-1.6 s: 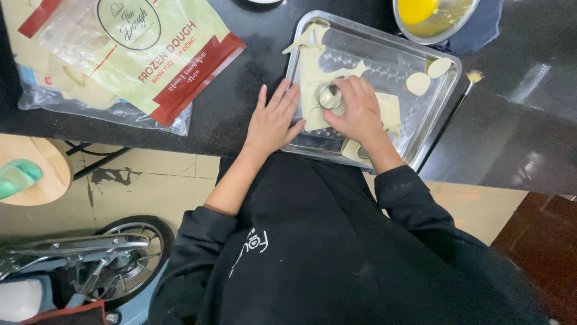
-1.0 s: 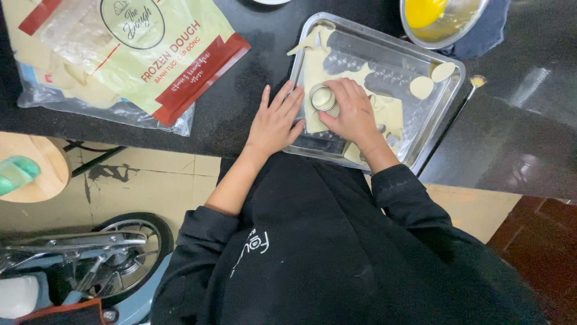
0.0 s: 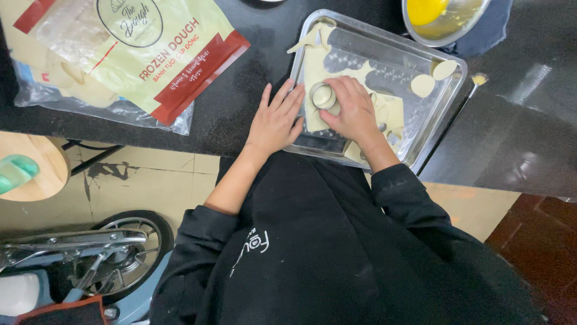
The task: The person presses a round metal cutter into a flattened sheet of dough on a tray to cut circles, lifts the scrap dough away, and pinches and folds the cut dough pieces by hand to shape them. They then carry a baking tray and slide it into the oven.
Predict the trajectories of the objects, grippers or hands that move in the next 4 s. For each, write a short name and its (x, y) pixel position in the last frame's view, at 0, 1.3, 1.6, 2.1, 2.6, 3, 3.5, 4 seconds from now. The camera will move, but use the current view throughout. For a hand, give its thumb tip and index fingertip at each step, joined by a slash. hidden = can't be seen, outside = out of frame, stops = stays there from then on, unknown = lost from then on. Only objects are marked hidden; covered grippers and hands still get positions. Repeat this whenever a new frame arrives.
left hand: (302, 121)/(303, 90) (365, 78)/(362, 40) (341, 85)/(347, 55) (333, 90)/(342, 57) (338, 70)/(342, 33) (205, 129)/(176, 119) (220, 151)/(196, 158) (197, 87)/(193, 84)
right hand: (323, 111)/(327, 84) (327, 112)/(334, 87) (326, 127)/(333, 107) (315, 134)/(321, 112) (326, 114)/(344, 88) (315, 85)/(321, 78) (357, 55)/(354, 47) (377, 39)/(379, 31)

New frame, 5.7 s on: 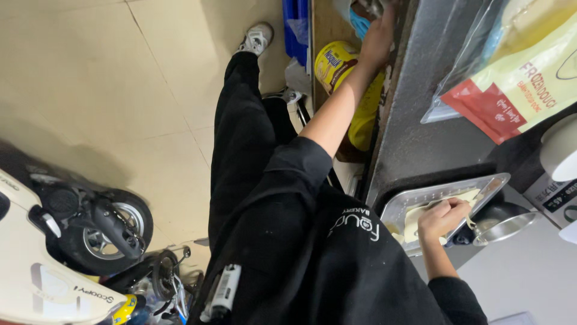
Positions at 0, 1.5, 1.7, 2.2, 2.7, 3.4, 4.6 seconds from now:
round metal cutter: hidden (443, 209) (443, 209) (440, 212) (452, 217) (445, 210) (457, 244)
dough sheet with large round holes: (417, 219) (417, 219) (417, 219) (440, 200) (436, 197) (438, 199) (420, 204)
right hand: (448, 203)/(449, 203) (412, 183)/(427, 191) (407, 183)/(422, 190) (398, 193)/(416, 192) (404, 194)/(429, 195) (414, 183)/(422, 191) (420, 212)/(437, 216)

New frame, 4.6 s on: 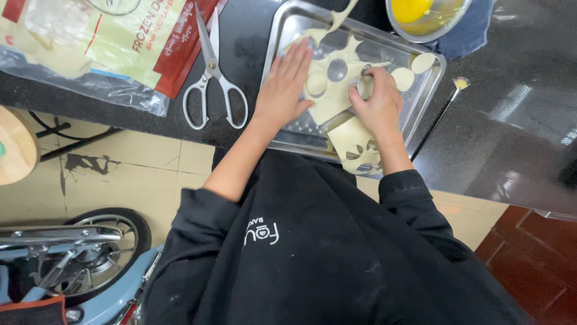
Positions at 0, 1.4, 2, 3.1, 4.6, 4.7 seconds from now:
round metal cutter: (367, 86) (359, 77) stops
dough sheet with large round holes: (335, 88) (316, 70) (323, 79) stops
dough circle: (316, 84) (314, 86) (348, 112) (386, 147) (356, 151) (354, 152)
left hand: (310, 103)/(306, 51) (301, 65)/(305, 63) (334, 124)/(335, 115) (372, 164)/(376, 152) (364, 169)/(363, 166) (363, 171)/(360, 167)
right hand: (348, 90)/(365, 71) (339, 89)/(341, 86) (348, 123)/(365, 113) (384, 162)/(399, 159) (373, 161)/(374, 155) (372, 161)/(372, 154)

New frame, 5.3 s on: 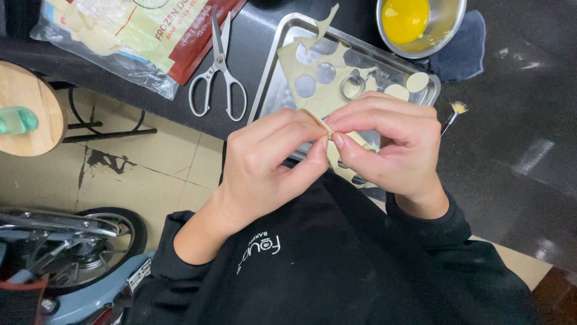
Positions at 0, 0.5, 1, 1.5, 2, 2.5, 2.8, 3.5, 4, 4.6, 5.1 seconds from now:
dough circle: (317, 122) (325, 114) (340, 119) (352, 133) (354, 138) (361, 126) (365, 123) (386, 110) stops
thin white round layer: hidden hidden hidden (373, 128) (384, 127) (397, 118) stops
dough circle: (397, 93) (397, 93) (397, 93) (397, 93) (397, 93) (394, 97) (379, 117) (391, 111) (382, 121) stops
left hand: (325, 140)/(321, 133) (330, 133)/(326, 125) (340, 135)/(342, 126) (341, 141)/(339, 139) (349, 137)/(349, 138) (359, 126)/(360, 116) (367, 120)/(371, 105) (370, 134)/(377, 126) (371, 144)/(376, 133) (372, 147)/(376, 136) (375, 145)/(378, 132)
right hand: (336, 135)/(335, 124) (344, 132)/(344, 122) (341, 131)/(341, 120) (368, 130)/(362, 127) (381, 130)/(383, 126) (389, 117)/(400, 106) (383, 115)/(384, 108) (383, 134)/(392, 125) (384, 143)/(388, 134) (382, 151)/(387, 140) (385, 143)/(390, 133)

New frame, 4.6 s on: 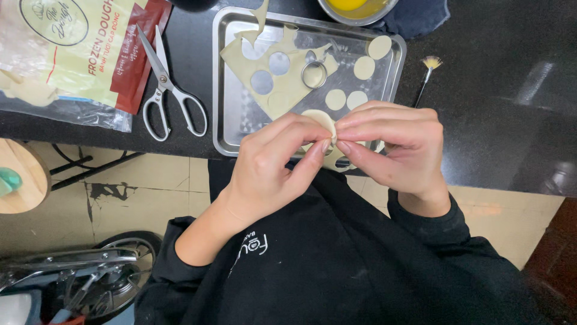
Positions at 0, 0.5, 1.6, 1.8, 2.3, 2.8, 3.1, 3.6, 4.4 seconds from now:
dough circle: (320, 122) (321, 118) (315, 110) (314, 109) (313, 108) (314, 112) (316, 112) (324, 120) (322, 115)
thin white round layer: hidden hidden hidden hidden hidden hidden hidden (337, 123) (347, 98)
left hand: (324, 144)/(324, 134) (328, 141)/(326, 129) (325, 133)/(320, 125) (323, 131)/(318, 124) (321, 130)/(317, 124) (320, 135)/(318, 127) (324, 132)/(320, 124) (322, 130)/(315, 126) (316, 119)/(311, 123)
right hand: (340, 144)/(339, 132) (340, 135)/(341, 124) (338, 128)/(337, 119) (337, 129)/(335, 120) (334, 127)/(333, 120) (332, 131)/(334, 117) (338, 124)/(337, 118) (344, 119)/(343, 117) (362, 97)/(358, 94)

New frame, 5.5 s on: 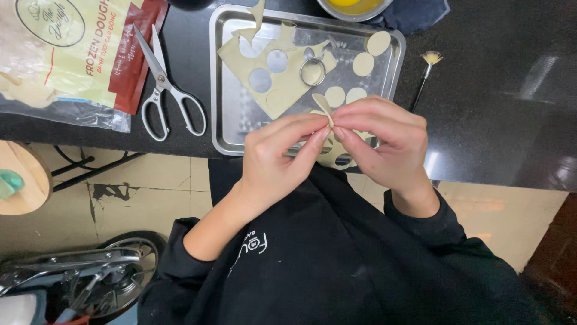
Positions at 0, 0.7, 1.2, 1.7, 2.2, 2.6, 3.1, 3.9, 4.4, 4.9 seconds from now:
dough circle: (324, 109) (326, 118) (321, 99) (312, 107) (296, 117) (291, 121) (288, 124) (291, 127) (307, 114) (308, 109)
left hand: (323, 131)/(323, 119) (327, 136)/(319, 114) (307, 127)/(310, 113) (310, 136)/(311, 124) (297, 141)/(301, 128) (296, 139)/(292, 132) (297, 144)/(291, 137) (301, 148)/(292, 143) (309, 140)/(300, 133) (309, 134)/(306, 123)
right hand: (337, 127)/(337, 119) (342, 129)/(344, 119) (324, 118)/(329, 111) (322, 127)/(324, 117) (315, 130)/(314, 122) (312, 131)/(307, 125) (310, 136)/(307, 128) (316, 140)/(312, 129) (322, 132)/(323, 124) (317, 146)/(322, 117)

